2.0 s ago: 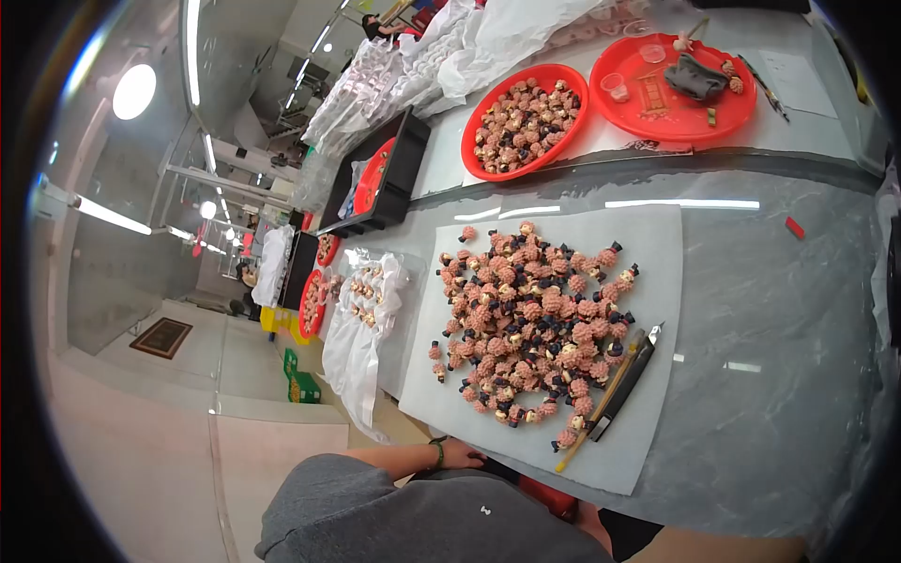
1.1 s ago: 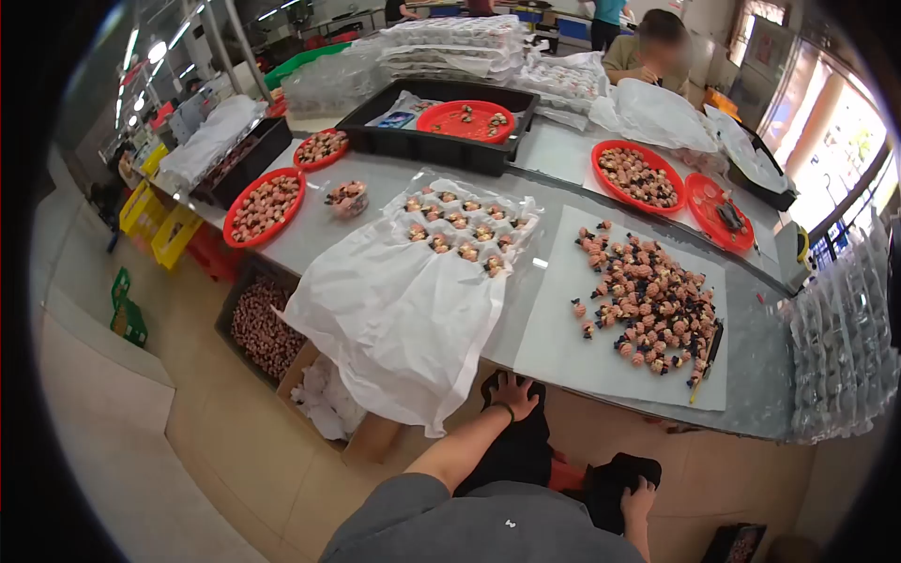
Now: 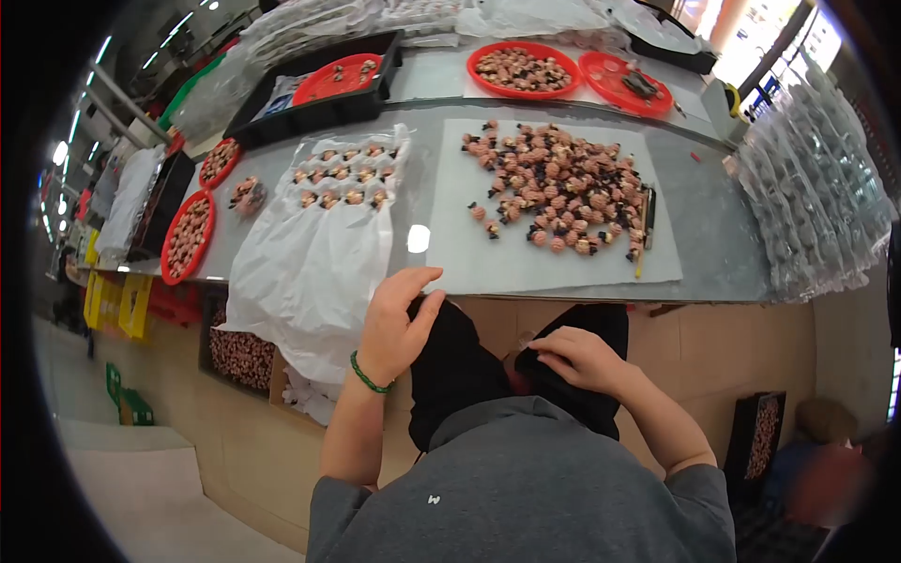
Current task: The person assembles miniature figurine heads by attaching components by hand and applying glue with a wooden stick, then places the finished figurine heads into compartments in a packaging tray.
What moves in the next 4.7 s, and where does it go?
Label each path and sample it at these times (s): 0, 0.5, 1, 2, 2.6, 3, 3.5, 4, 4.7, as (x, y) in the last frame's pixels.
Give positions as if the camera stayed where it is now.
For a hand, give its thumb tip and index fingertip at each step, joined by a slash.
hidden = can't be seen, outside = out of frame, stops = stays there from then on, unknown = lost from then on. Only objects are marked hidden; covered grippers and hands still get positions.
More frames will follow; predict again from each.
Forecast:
pink-haired miniature figurine: (491, 228) (491, 228) (491, 228) (502, 238) stops
left hand: (442, 298)/(440, 278) (287, 213)/(288, 202) (298, 207)/(291, 207) (496, 225)/(500, 214) (494, 229)/(498, 221) stops
right hand: (550, 357)/(542, 343) (552, 319)/(549, 305) (546, 309)/(543, 297) (508, 237)/(508, 222) (514, 244)/(513, 230) (513, 247)/(512, 231) (514, 245)/(518, 225) stops

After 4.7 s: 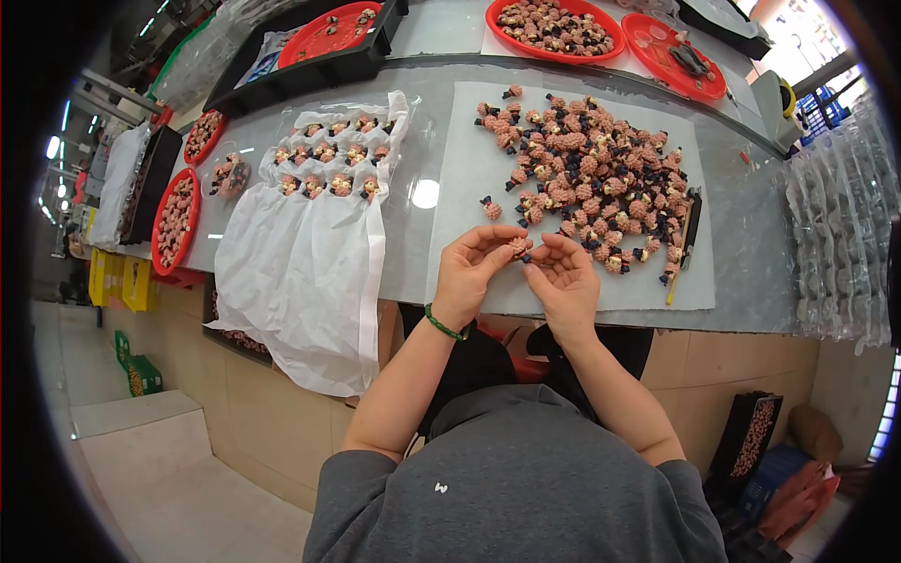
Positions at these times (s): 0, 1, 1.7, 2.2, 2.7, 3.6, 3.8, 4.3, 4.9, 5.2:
pink-haired miniature figurine: (521, 249) hidden hidden hidden (487, 250) hidden hidden hidden hidden hidden
pink-haired miniature figurine: (491, 208) (520, 249) (516, 251) (513, 251) (513, 252) (523, 263) (522, 268) (477, 273) hidden hidden
left hand: (510, 248)/(516, 232) (502, 240)/(515, 229) (502, 240)/(511, 229) (501, 243)/(511, 232) (504, 249)/(509, 228) (513, 262)/(513, 239) (515, 265)/(515, 237) (473, 300)/(476, 252) (276, 179)/(273, 173) (275, 189)/(273, 187)
right hand: (528, 269)/(544, 238) (527, 246)/(520, 230) (528, 262)/(525, 252) (525, 266)/(536, 243) (525, 269)/(538, 242) (540, 259)/(539, 253) (536, 262)/(538, 255) (557, 249)/(532, 254) (549, 253)/(528, 256) unknown

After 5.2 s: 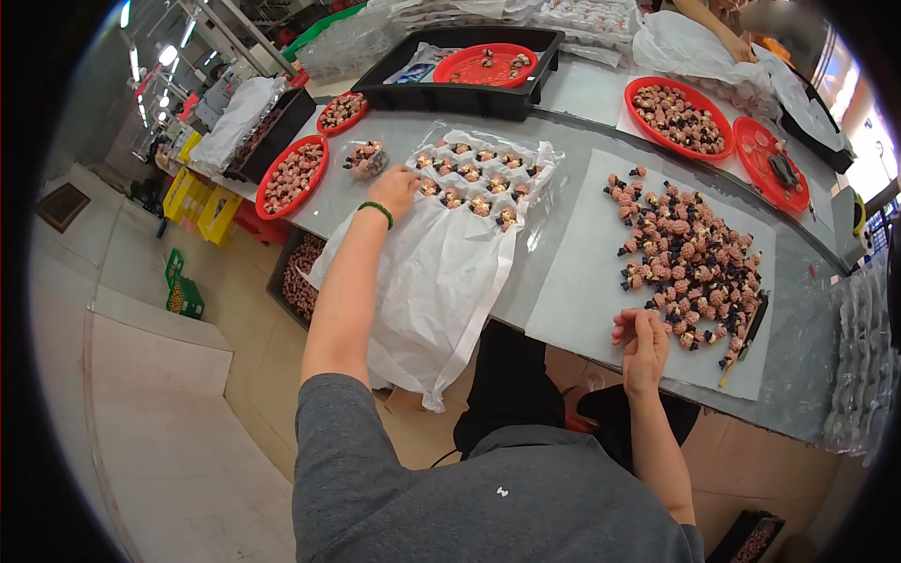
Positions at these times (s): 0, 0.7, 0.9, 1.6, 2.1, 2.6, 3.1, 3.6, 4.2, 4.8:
pink-haired miniature figurine: hidden (653, 314) (653, 314) (629, 319) (617, 334) (615, 334) (615, 335) (611, 327) (609, 322) (617, 317)
packaging tray lined with white paper: (434, 245) (435, 217) (442, 206) stops
left hand: (415, 187)/(413, 184) (497, 285)/(504, 240) (505, 268)/(512, 224) (615, 319)/(626, 309) (614, 324)/(623, 316) (615, 321)/(624, 317) (614, 320)/(621, 318) (608, 321)/(614, 303) (603, 315)/(607, 297) (617, 306)/(627, 300)

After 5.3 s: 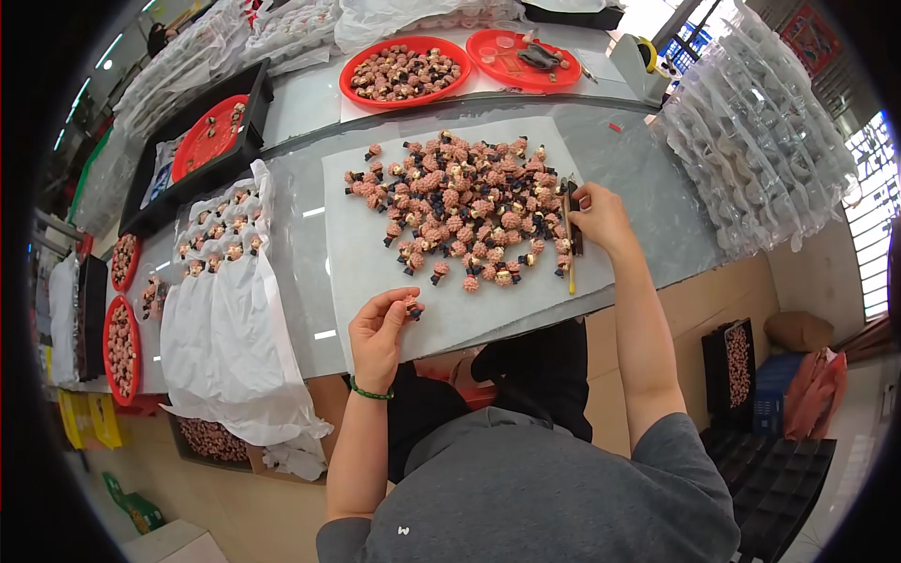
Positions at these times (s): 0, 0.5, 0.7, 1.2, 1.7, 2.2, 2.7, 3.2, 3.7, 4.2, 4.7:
black craft knife: (574, 220) (576, 219) (602, 201) stops
yellow wooden stick: (569, 242) (569, 242) (569, 242) (569, 242) (569, 242) (567, 241) (577, 207) (504, 273) (463, 263) (471, 331) (468, 332)
right hand: (575, 212)/(580, 197) (576, 210)/(582, 194) (595, 195)/(603, 180) (614, 124)/(615, 118) (556, 136)/(558, 136) (569, 215)/(574, 208) (575, 181)/(568, 158) (432, 288)/(428, 287) (409, 295)/(412, 293) (430, 315)/(427, 299) (430, 319)/(431, 300)

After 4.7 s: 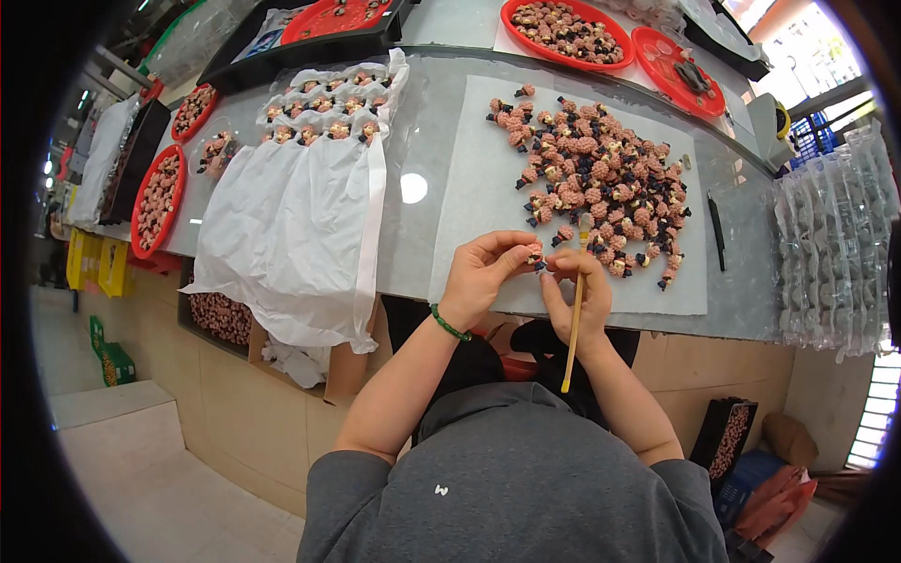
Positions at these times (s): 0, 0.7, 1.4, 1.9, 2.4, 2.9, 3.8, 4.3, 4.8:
black craft knife: (717, 231) (717, 231) (717, 231) (720, 221) (690, 225) (609, 270) stops
yellow wooden stick: (576, 307) (577, 307) (654, 319) (695, 260) stops
right hand: (546, 280)/(561, 262) (547, 279)/(561, 264) (647, 266)/(650, 256) (718, 230)/(722, 213) (688, 223)/(686, 202) (565, 265)/(565, 244) (558, 266)/(564, 247) stops

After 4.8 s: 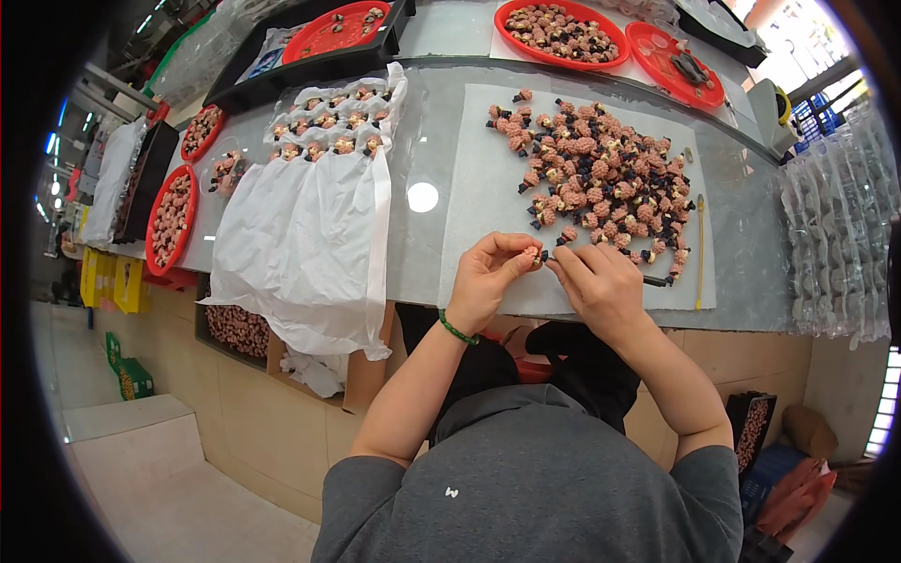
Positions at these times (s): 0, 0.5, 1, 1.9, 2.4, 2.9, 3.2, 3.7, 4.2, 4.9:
pink-haired miniature figurine: (538, 255) (537, 256) (536, 257) (533, 261) (528, 257) (528, 261) (518, 258) (502, 254) stops
pink-haired miniature figurine: (567, 234) (567, 234) (567, 234) (567, 234) (567, 234) (566, 240) (549, 239) (537, 252) stops
black craft knife: (612, 270) (718, 199) (722, 226) (725, 248) stops
yellow wooden stick: (701, 253) (701, 253) (701, 253) (620, 260) (604, 304) (585, 274) (596, 288) (589, 307) (588, 305) (577, 311)
right hand: (559, 266)/(564, 254) (714, 201)/(715, 180) (715, 217)/(723, 207) (575, 261)/(565, 256) (579, 273)/(583, 264) (578, 246)/(589, 247) (551, 254)/(571, 253) (555, 272)/(567, 272) (552, 271)/(570, 271) (545, 276)/(572, 272)

